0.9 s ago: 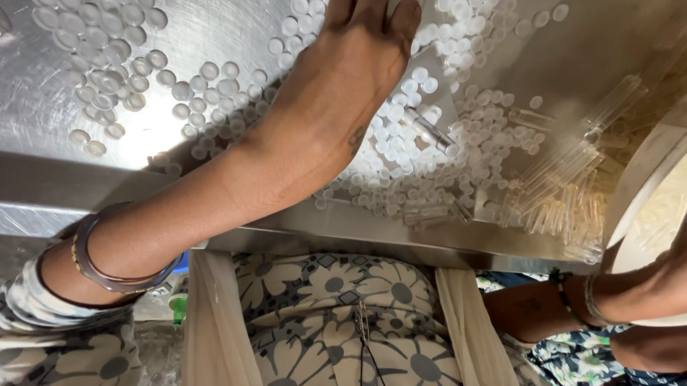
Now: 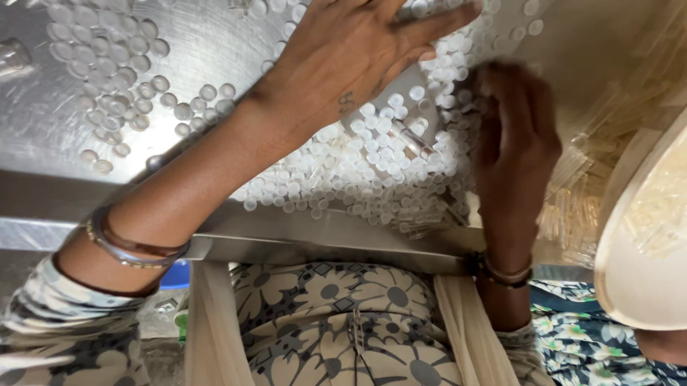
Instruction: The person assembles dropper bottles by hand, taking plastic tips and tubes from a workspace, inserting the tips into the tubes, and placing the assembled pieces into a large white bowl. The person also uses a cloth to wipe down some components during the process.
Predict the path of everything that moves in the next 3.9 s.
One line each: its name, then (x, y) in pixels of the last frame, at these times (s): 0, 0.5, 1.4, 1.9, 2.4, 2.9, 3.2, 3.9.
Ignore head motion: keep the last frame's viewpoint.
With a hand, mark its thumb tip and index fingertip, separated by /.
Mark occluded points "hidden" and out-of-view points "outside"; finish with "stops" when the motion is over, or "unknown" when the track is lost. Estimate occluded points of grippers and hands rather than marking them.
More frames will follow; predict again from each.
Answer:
small clear tube: hidden hidden hidden hidden hidden (515, 157) (422, 178) hidden
left hand: (413, 46)/outside (381, 15)/outside unknown
right hand: (490, 100)/(485, 77) (483, 124)/(476, 104) (497, 184)/(563, 153) (487, 110)/(512, 61) (505, 92)/(517, 90) (495, 158)/(556, 142) (423, 169)/(444, 162) (581, 102)/(598, 95)

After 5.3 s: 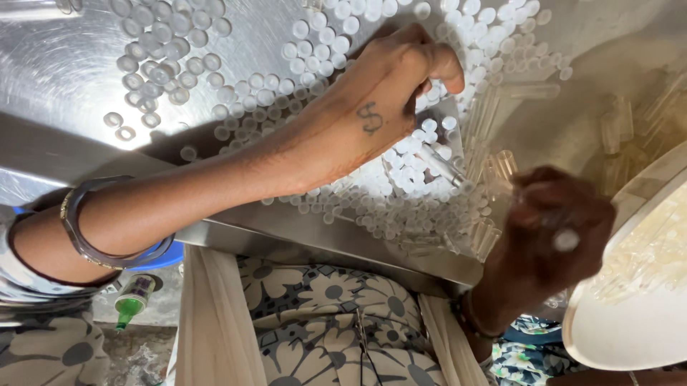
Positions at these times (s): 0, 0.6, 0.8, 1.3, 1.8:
small clear tube: (558, 229) (449, 203) (538, 232) (513, 142) (553, 201)
small white plastic tip: (566, 240) (451, 212) (549, 236) (515, 145) (556, 207)
small clear tube: hidden (433, 178) (552, 201) (518, 117) (552, 182)
small white plastic tip: hidden (449, 184) (573, 204) (523, 121) (554, 189)
left hand: (415, 101)/(447, 91) (432, 100)/(443, 93) (456, 109)/(450, 108) (463, 149)/(473, 142) (460, 175)/(470, 163)
right hand: (517, 187)/(536, 194) (425, 172)/(428, 166) (531, 182)/(526, 180) (515, 133)/(521, 95) (505, 151)/(556, 141)

